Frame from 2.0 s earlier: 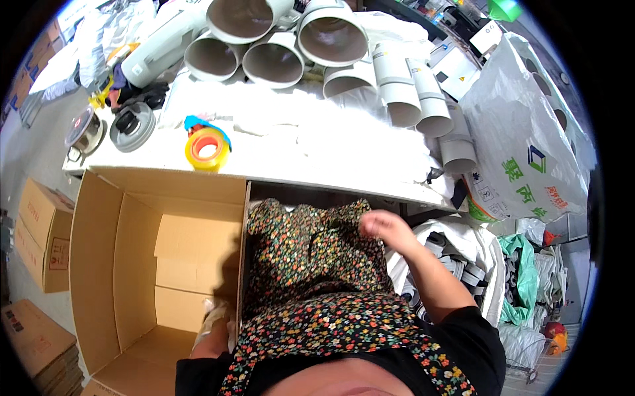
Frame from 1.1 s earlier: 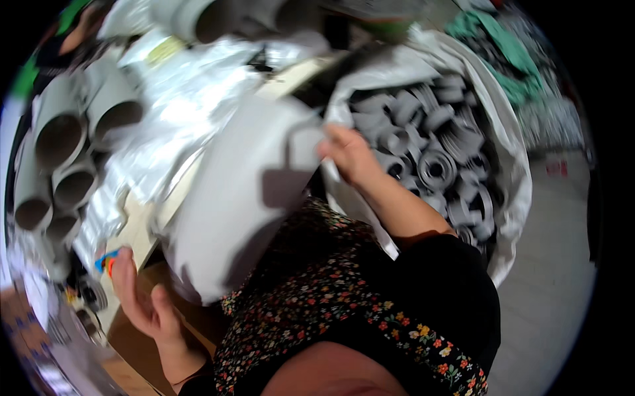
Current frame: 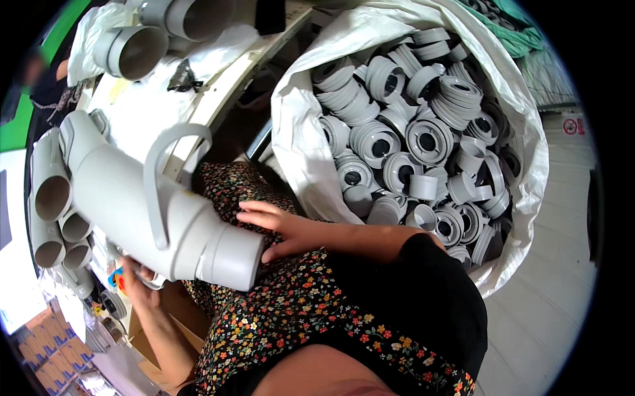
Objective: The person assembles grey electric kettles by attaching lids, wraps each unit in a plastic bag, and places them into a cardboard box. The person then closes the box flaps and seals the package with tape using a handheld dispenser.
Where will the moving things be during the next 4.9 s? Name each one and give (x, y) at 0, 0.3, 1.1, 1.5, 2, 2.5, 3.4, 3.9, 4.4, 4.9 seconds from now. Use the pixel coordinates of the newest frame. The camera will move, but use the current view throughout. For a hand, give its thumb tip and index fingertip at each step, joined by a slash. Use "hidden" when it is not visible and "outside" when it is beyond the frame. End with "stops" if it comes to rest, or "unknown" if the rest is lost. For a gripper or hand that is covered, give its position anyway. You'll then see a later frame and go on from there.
grey kettle body: (144, 213) (190, 217) (201, 236) (187, 247) (166, 264) (157, 268) (158, 252) (175, 263) (175, 263) (213, 197)
round grey threaded lid: (429, 142) (430, 139) (398, 96) (193, 180) (143, 220) (103, 248) (100, 246) (115, 267) (115, 267) (165, 154)
grey cup-shaped cap: (234, 257) hidden hidden hidden (205, 295) hidden hidden (199, 285) (199, 285) hidden
clear plastic bag: hidden hidden hidden hidden hidden hidden (132, 156) (129, 194) (139, 180) (203, 177)
left hand: (125, 260)/(134, 254) (162, 269)/(160, 252) (211, 276)/(192, 251) (211, 273)/(192, 244) (199, 265)/(190, 250) (235, 281)/(222, 257) (148, 255)/(167, 213) (163, 204)/(161, 195) (121, 262)/(127, 250) (196, 266)/(188, 265)
right hand: (273, 253)/(246, 212) (412, 128)/(424, 115) (418, 113)/(412, 109) (268, 131)/(253, 107) (235, 212)/(217, 168) (159, 197)/(158, 166) (132, 134)/(136, 123) (153, 173)/(163, 181) (272, 122)/(282, 138) (289, 225)/(282, 222)

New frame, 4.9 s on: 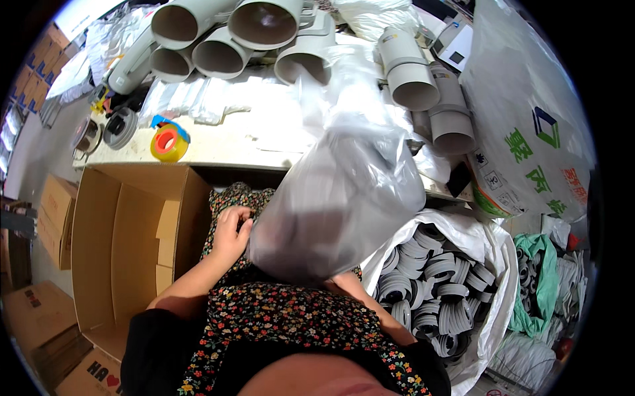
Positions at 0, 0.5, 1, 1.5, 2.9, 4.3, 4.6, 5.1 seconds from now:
grey kettle body: (332, 213) (228, 201) (202, 288) hidden hidden hidden hidden hidden
grey kettle body: (266, 20) (266, 20) (266, 20) (266, 20) (262, 191) (301, 193) (302, 185) (274, 186)
round grey threaded lid: (375, 168) (227, 136) hidden hidden hidden hidden hidden hidden
grey cup-shaped cap: hidden hidden hidden hidden hidden (318, 276) (296, 270) (352, 265)
grey cup-shaped cap: hidden hidden hidden hidden hidden hidden (421, 266) (434, 272)
clear plastic bag: (339, 193) (236, 200) (204, 289) hidden hidden hidden hidden hidden
left hand: (253, 223)/(249, 214) (209, 191)/(197, 173) (197, 261)/(196, 258) (191, 269)/(189, 266) (251, 188)/(248, 178) (293, 285)/(322, 254) (296, 268)/(307, 241) (247, 170)/(245, 162)
right hand: (329, 279)/(325, 272) (287, 265)/(273, 257) (279, 248)/(276, 242) (313, 61)/(295, 75) (386, 312)/(399, 308) (319, 313)/(319, 307) (402, 300)/(415, 290) (357, 280)/(366, 247)

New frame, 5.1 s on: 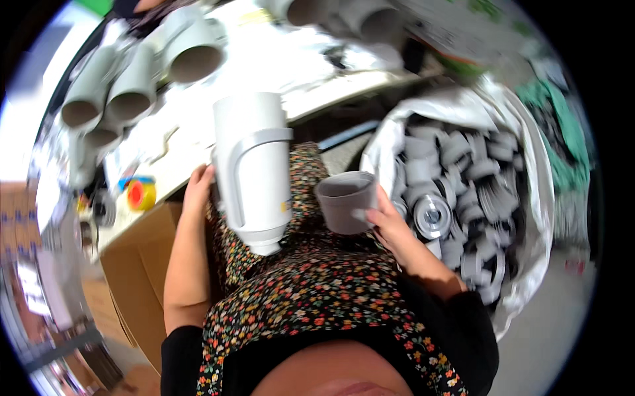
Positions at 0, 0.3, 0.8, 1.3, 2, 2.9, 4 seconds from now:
grey kettle body: (252, 168) (221, 147) (248, 166) (312, 187) (315, 178) (279, 160) (312, 181)
round grey threaded lid: (432, 216) (432, 216) (432, 216) (427, 158) (355, 118) (259, 100) (355, 126)
grey cup-shaped cap: (347, 202) (351, 208) hidden hidden (239, 253) hidden (262, 234)
left hand: (211, 173)/(208, 167) (183, 167)/(190, 168) (216, 202)/(213, 187) (258, 237)/(254, 208) (266, 217)/(261, 183) (316, 244)/(316, 226) (251, 144)/(215, 133)
right hand: (357, 215)/(355, 175) (358, 228)/(358, 184) (398, 206)/(413, 191) (438, 178)/(440, 160) (385, 156)/(374, 114) (277, 120)/(277, 91) (284, 82)/(283, 99)

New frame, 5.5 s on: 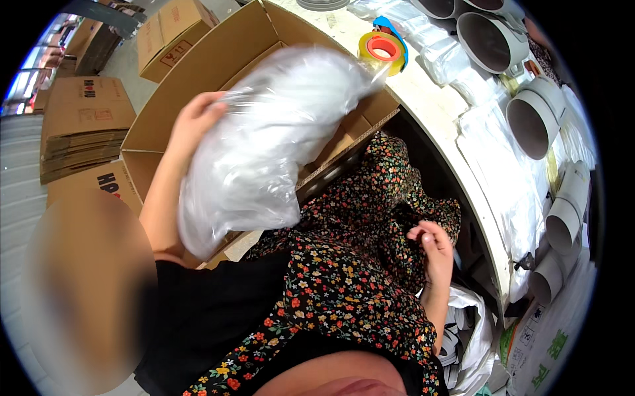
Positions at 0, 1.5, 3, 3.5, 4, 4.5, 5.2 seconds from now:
grey kettle body: (537, 117) (466, 290) (432, 245) (444, 282) (445, 282) (456, 295) (468, 289)
round grey threaded lid: hidden hidden hidden hidden hidden (495, 329) (514, 329)
grey cup-shaped cap: hidden hidden hidden (402, 267) (390, 262) (397, 272) (392, 261)
left hand: (237, 104)/(240, 97) (472, 243)/(481, 199) (442, 246)/(448, 227) (443, 269)/(453, 252) (435, 270)/(454, 253) (433, 276)/(456, 255) (431, 260)/(450, 240)
right hand: (427, 236)/(423, 224) (469, 329)/(472, 321) (406, 321)/(414, 323) (374, 324)/(382, 330) (370, 322)/(384, 326) (467, 346)/(491, 345) (483, 355)/(512, 344)

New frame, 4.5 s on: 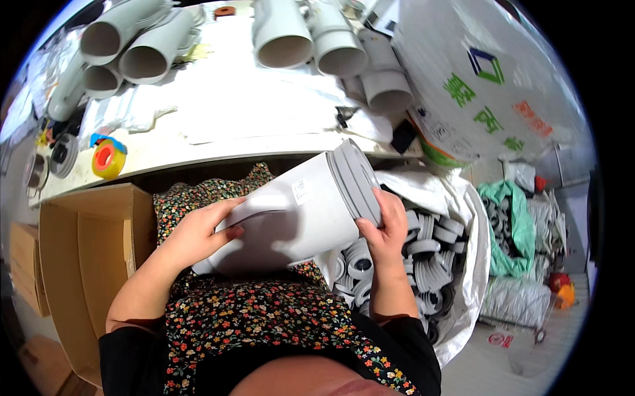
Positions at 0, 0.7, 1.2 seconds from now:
grey kettle body: (288, 216) (263, 206) (245, 191)
round grey threaded lid: (358, 183) (336, 163) (285, 124)
grey cup-shaped cap: (203, 264) (179, 264) hidden
left hand: (241, 234)/(243, 202) (215, 231)/(220, 202) (220, 243)/(220, 224)
right hand: (358, 223)/(378, 193) (346, 214)/(357, 170) (313, 155)/(308, 121)

